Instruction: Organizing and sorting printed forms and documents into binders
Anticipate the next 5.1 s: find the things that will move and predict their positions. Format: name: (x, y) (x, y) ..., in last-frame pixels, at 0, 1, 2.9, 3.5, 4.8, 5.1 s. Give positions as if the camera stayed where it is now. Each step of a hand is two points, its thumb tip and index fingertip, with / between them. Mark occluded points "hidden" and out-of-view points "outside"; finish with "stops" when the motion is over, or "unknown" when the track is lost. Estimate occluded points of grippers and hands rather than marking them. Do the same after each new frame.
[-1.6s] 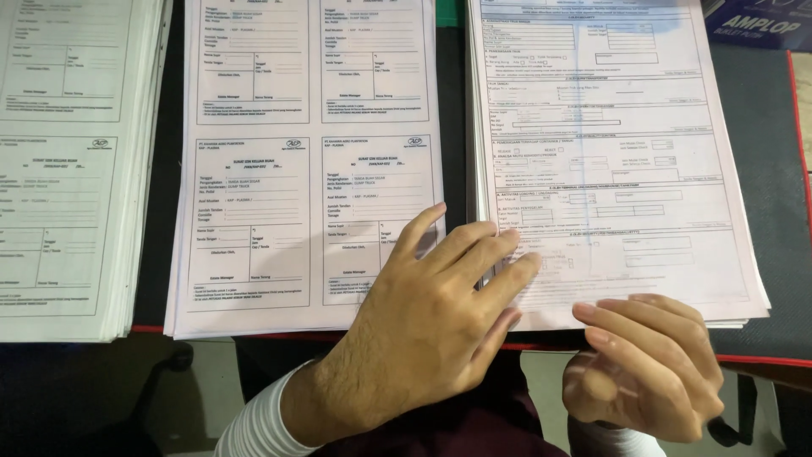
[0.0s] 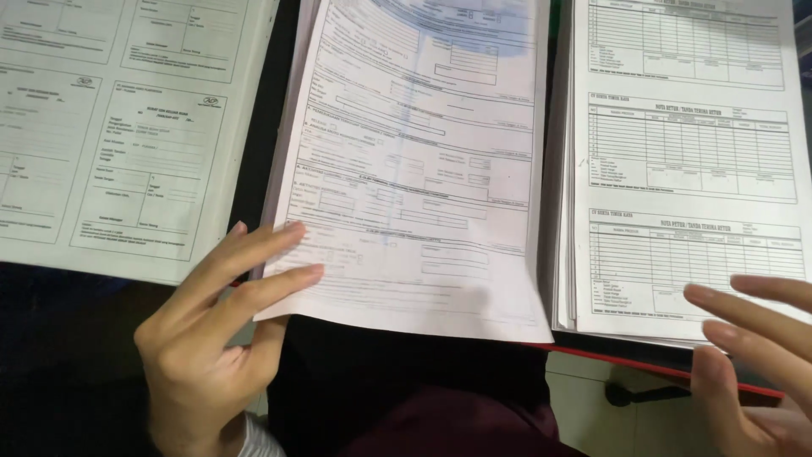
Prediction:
pink form with blue stain: (412, 159) (407, 157) (387, 163) (411, 166) (395, 162) (400, 147)
left hand: (265, 279)/(316, 273) (369, 321)/(322, 243) (286, 316)/(300, 242) (403, 341)/(408, 291) (420, 338)/(404, 290) (429, 325)/(402, 285)
right hand: (711, 345)/(714, 333) (565, 93)/outside unknown

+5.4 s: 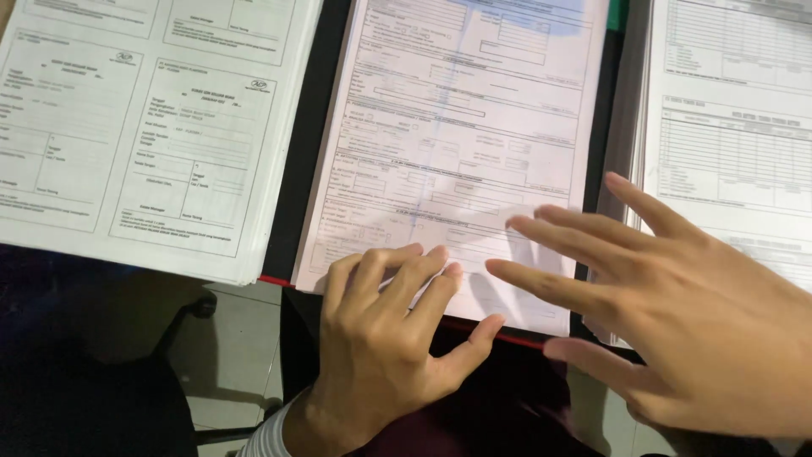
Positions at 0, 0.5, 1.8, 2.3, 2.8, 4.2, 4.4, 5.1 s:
white return form with three tables: (742, 146) (742, 146) (754, 169) (724, 183) (738, 220) (157, 130) (129, 123) (145, 120)
left hand: (503, 310)/(454, 275) (693, 362)/(724, 270) (682, 318)/(697, 291) (693, 338)/(693, 327) (742, 373)/(736, 377) (60, 263)/(63, 272) (46, 262)/(61, 257) (97, 264)/(79, 206)
right hand: (546, 354)/(489, 257) (770, 382)/(788, 322) (764, 351)/(774, 318) (771, 378)/(793, 334) outside (483, 401)/(473, 355) (467, 377)/(462, 330) (473, 352)/(464, 326)

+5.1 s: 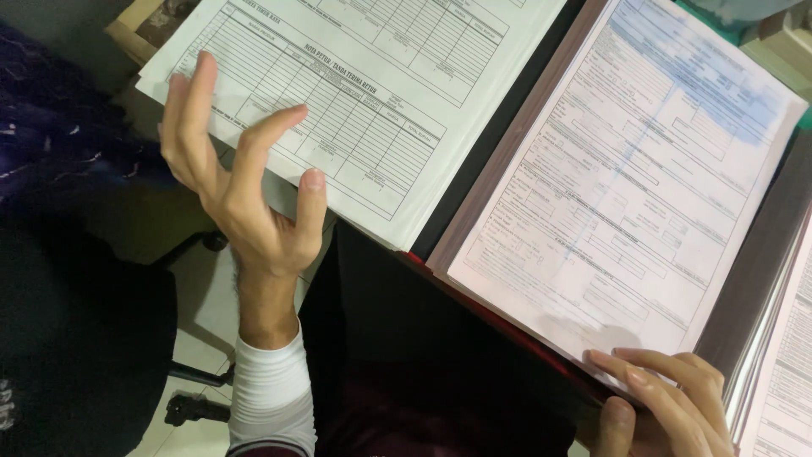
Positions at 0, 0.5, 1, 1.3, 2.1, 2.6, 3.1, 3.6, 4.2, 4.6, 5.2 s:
white return form with three tables: (374, 57) (411, 49) stops
pink checklist form: (789, 368) (789, 368) (789, 368) (789, 368) (699, 303) (579, 272) (615, 282) (604, 239) (602, 234) (624, 214) (598, 221)
left hand: (318, 172)/(304, 112) (321, 170)/(307, 95) (606, 371)/(609, 319) outside outside (625, 328)/(634, 330) (585, 396)/(619, 401) (651, 404)/(653, 377) (640, 437)/(594, 322) (614, 395)/(598, 320) (584, 433)/(590, 373)
right hand: (625, 391)/(628, 363) (616, 376)/(623, 355) outside outside outside unknown

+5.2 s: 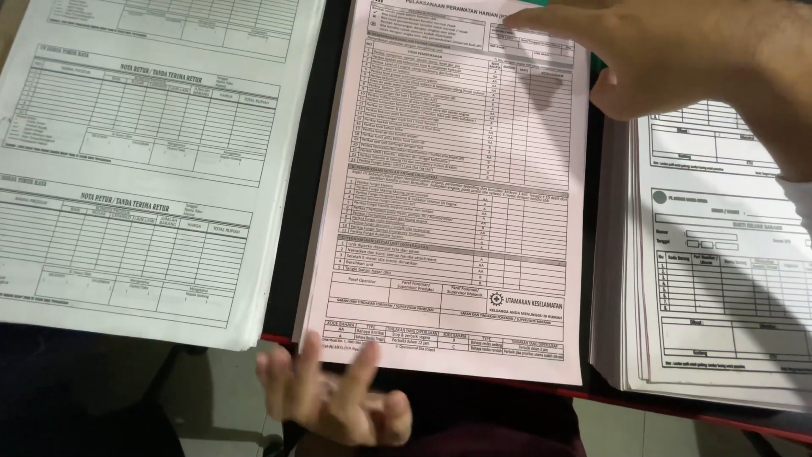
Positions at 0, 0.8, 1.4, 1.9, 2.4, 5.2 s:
pink checklist form: (457, 180) (460, 194) (434, 147) stops
white goods form with black logos: (733, 197) (733, 197) (733, 197) (733, 197) (711, 174) (302, 116)
left hand: (399, 402)/(385, 345) (462, 405)/(453, 345) (490, 369)/(449, 316) (639, 335)/(666, 246) (627, 298)/(638, 235) (286, 252)/(255, 169)
right hand: (607, 84)/(507, 18) (471, 156)/(446, 70) (556, 379)/(525, 298) (708, 315)/(697, 292) (721, 332)/(716, 312) unknown

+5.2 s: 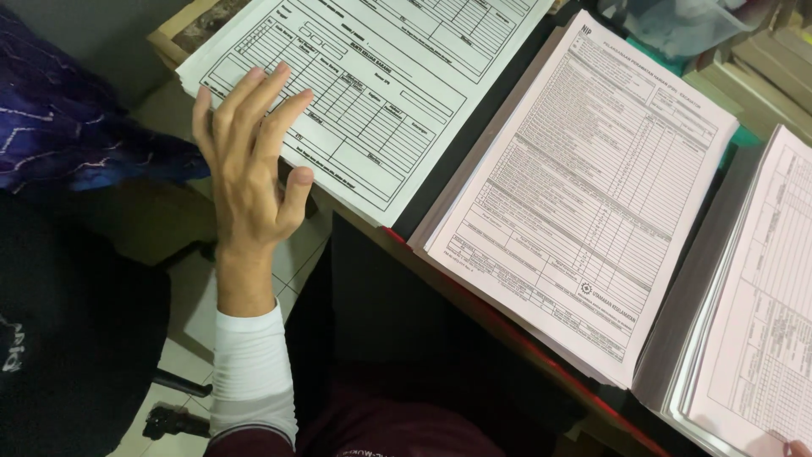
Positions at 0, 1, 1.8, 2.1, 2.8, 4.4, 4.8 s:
white goods form with black logos: (381, 63) (328, 56) stops
pink form with grid and lined table: (768, 305) (768, 305) (768, 305) (724, 319) (677, 338) (557, 313) (618, 281)
left hand: (305, 174)/(312, 99) outside/(662, 361) (587, 419)/(638, 375) (638, 388)/(617, 384) (629, 419)/(618, 430) (399, 214)/(436, 196) unknown

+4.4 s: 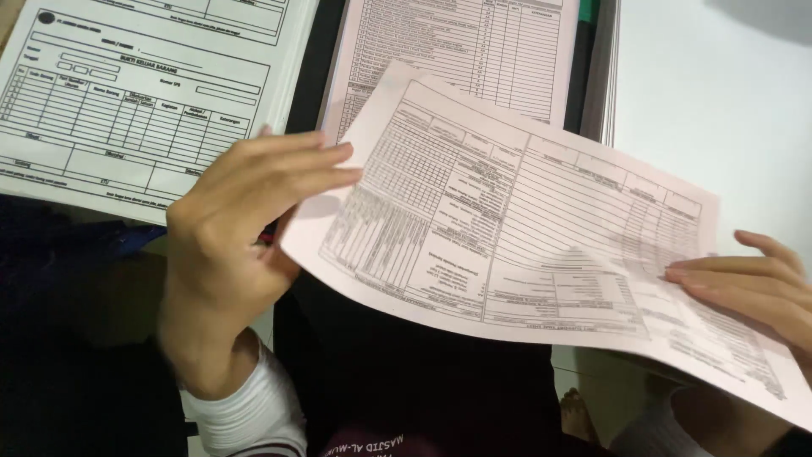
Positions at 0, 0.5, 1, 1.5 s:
pink form with grid and lined table: (527, 235) (588, 171) (533, 214) (584, 231)
right hand: (725, 353)/(702, 285) (777, 281)/(766, 275) (618, 341)/(631, 318) (649, 377)/(609, 362)

